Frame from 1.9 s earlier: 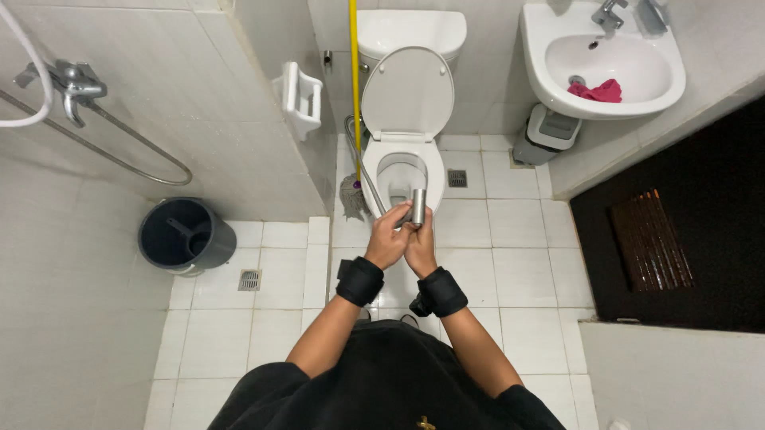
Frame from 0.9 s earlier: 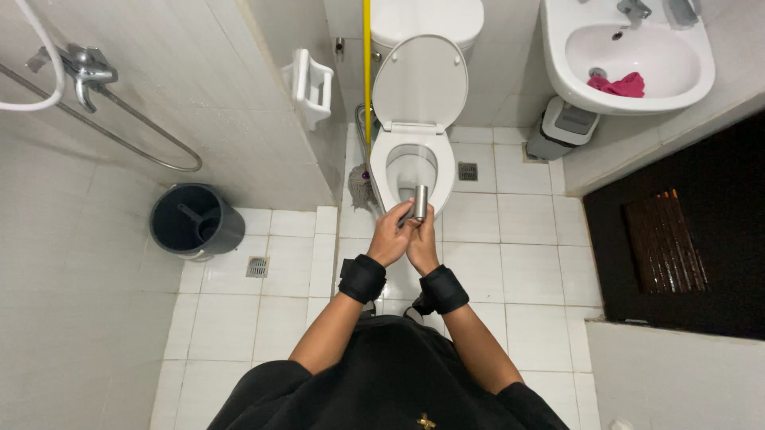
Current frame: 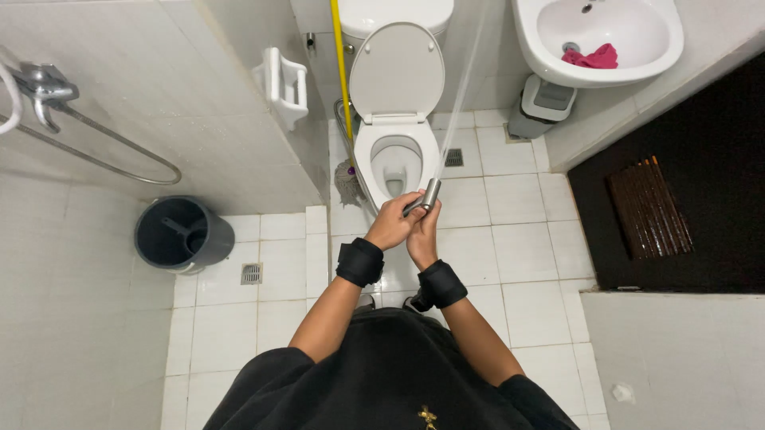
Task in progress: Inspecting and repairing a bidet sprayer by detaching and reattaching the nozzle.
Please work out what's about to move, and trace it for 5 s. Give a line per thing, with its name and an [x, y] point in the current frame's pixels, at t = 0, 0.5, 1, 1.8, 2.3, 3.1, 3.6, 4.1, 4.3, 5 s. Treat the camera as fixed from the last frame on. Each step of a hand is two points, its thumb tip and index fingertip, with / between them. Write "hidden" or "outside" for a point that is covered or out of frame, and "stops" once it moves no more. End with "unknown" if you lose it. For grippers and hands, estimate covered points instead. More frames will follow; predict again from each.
chrome bidet sprayer with hose: [428, 201] [429, 204] [429, 204] [454, 233] [467, 236] [466, 237] [470, 237] [460, 239] stops
left hand: [424, 209]/[425, 194] [422, 208]/[424, 201] [424, 207]/[427, 205] [448, 240]/[448, 230] [462, 241]/[461, 231] [463, 241]/[459, 234] [467, 239]/[465, 232] [460, 241]/[453, 236] stops
right hand: [415, 207]/[422, 191] [416, 213]/[422, 198] [420, 214]/[423, 198] [445, 239]/[448, 225] [448, 254]/[460, 231] [465, 236]/[455, 236] [468, 235]/[456, 234] [458, 236]/[437, 242] stops

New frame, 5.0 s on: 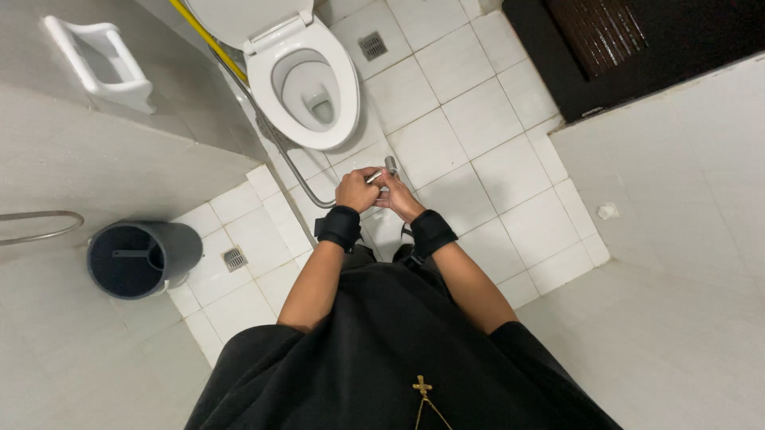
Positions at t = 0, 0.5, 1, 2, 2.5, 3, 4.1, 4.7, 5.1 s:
chrome bidet sprayer with hose: [388, 168] [389, 172] [392, 174] [403, 174] [408, 176] [412, 176] [415, 165] stops
left hand: [386, 177]/[382, 171] [386, 178]/[380, 174] [382, 185]/[384, 174] [395, 180]/[393, 175] [402, 182]/[399, 177] [405, 182]/[404, 175] [408, 173]/[407, 164] stops
right hand: [386, 168]/[373, 174] [388, 170]/[373, 177] [388, 172]/[372, 186] [396, 172]/[380, 179] [401, 176]/[396, 175] [405, 176]/[402, 173] [410, 169]/[406, 166] stops

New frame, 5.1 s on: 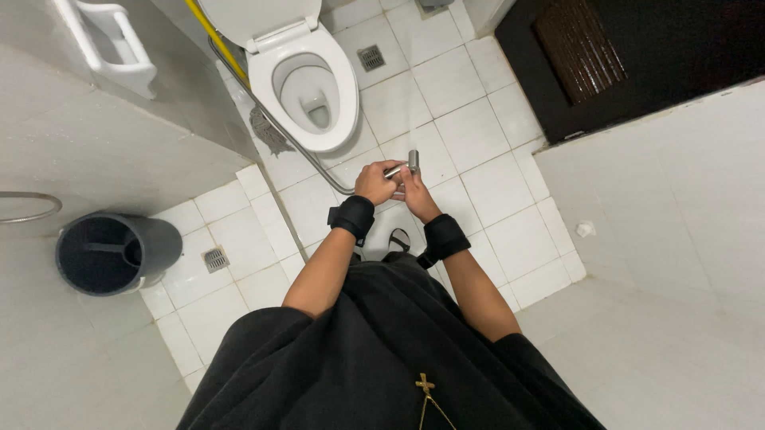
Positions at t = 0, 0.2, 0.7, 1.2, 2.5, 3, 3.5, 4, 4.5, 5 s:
chrome bidet sprayer with hose: [410, 164] [407, 161] [407, 159] [400, 155] [388, 141] [388, 139] [383, 137] [372, 131] [369, 128] [365, 128]
left hand: [403, 172]/[403, 164] [401, 171]/[400, 163] [401, 170]/[400, 160] [399, 165]/[393, 154] [384, 149]/[381, 140] [383, 149]/[380, 138] [379, 147]/[373, 137] [369, 140]/[365, 131] [364, 139]/[359, 128] [363, 139]/[356, 129]
right hand: [405, 167]/[397, 165] [402, 164]/[396, 163] [402, 163]/[396, 161] [399, 161]/[393, 152] [387, 149]/[375, 138] [388, 146]/[377, 135] [383, 143]/[370, 135] [372, 137]/[359, 129] stops

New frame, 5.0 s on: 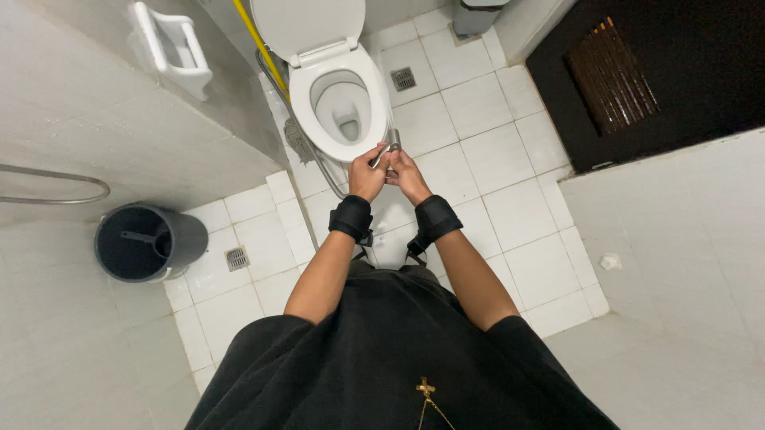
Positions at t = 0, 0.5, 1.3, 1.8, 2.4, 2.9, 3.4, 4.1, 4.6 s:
chrome bidet sprayer with hose: [392, 145] [390, 142] [390, 137] [390, 135] [390, 136] [389, 136] [387, 136] [374, 143] [357, 138]
left hand: [389, 154]/[383, 145] [388, 151]/[382, 142] [388, 146]/[380, 138] [387, 145]/[380, 138] [387, 145]/[379, 138] [387, 146]/[378, 139] [385, 145]/[378, 136] [372, 146]/[371, 154] [353, 129]/[361, 147]
right hand: [395, 148]/[381, 145] [393, 147]/[382, 146] [393, 141]/[380, 142] [393, 140]/[380, 143] [393, 140]/[381, 143] [394, 141]/[380, 143] [390, 141]/[378, 143] [379, 162]/[382, 157] [338, 236]/[348, 166]

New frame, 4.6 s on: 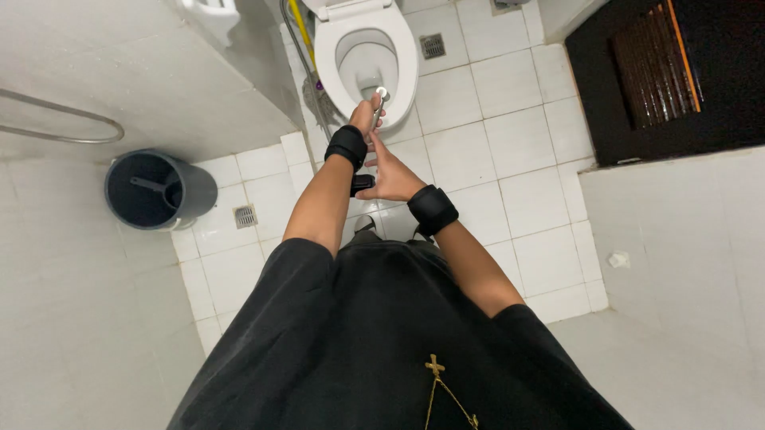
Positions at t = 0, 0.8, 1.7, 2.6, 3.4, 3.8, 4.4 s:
chrome bidet sprayer with hose: [379, 102] [380, 93] [399, 104] [413, 112] [426, 118] [432, 115] [430, 105]
left hand: [375, 91]/[383, 111] [376, 81]/[386, 94] [396, 101]/[401, 120] [407, 121]/[412, 113] [417, 127]/[418, 120] [423, 123]/[425, 115] [421, 117]/[421, 107]
right hand: [355, 198]/[370, 126] [363, 156]/[370, 121] [405, 132]/[406, 130] [409, 124]/[404, 116] [423, 120]/[410, 115] [430, 116]/[416, 111] [429, 106]/[412, 104]

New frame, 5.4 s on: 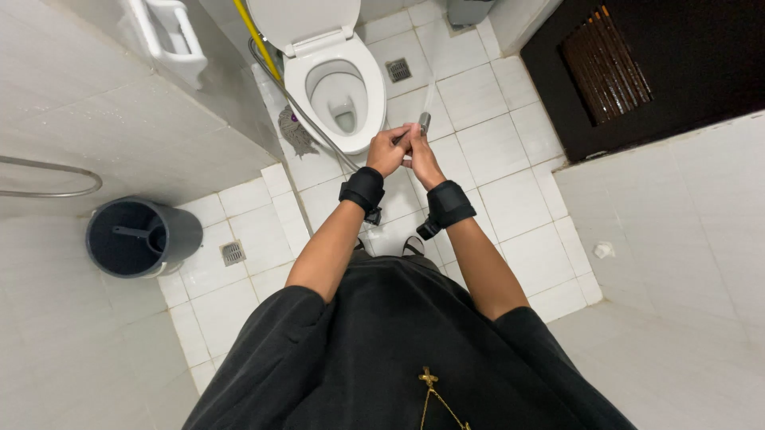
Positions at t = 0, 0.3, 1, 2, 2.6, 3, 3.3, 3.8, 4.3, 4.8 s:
chrome bidet sprayer with hose: [422, 125] [425, 134] [428, 141] [418, 129] [377, 65] [358, 49] [358, 51] [349, 49] [352, 54] [356, 69]
left hand: [412, 133]/[412, 126] [418, 142]/[419, 135] [421, 152]/[418, 141] [411, 140]/[405, 130] [368, 78]/[370, 74] [352, 59]/[355, 58] [350, 62]/[353, 62] [346, 62]/[341, 59] [346, 68]/[341, 62] [350, 80]/[349, 74]
right hand: [418, 125]/[403, 125] [421, 133]/[416, 127] [424, 143]/[415, 138] [415, 131]/[405, 127] [376, 76]/[360, 79] [361, 56]/[343, 65] [361, 57]/[343, 71] [357, 58]/[338, 71] [357, 64]/[339, 72] [362, 79]/[343, 81]

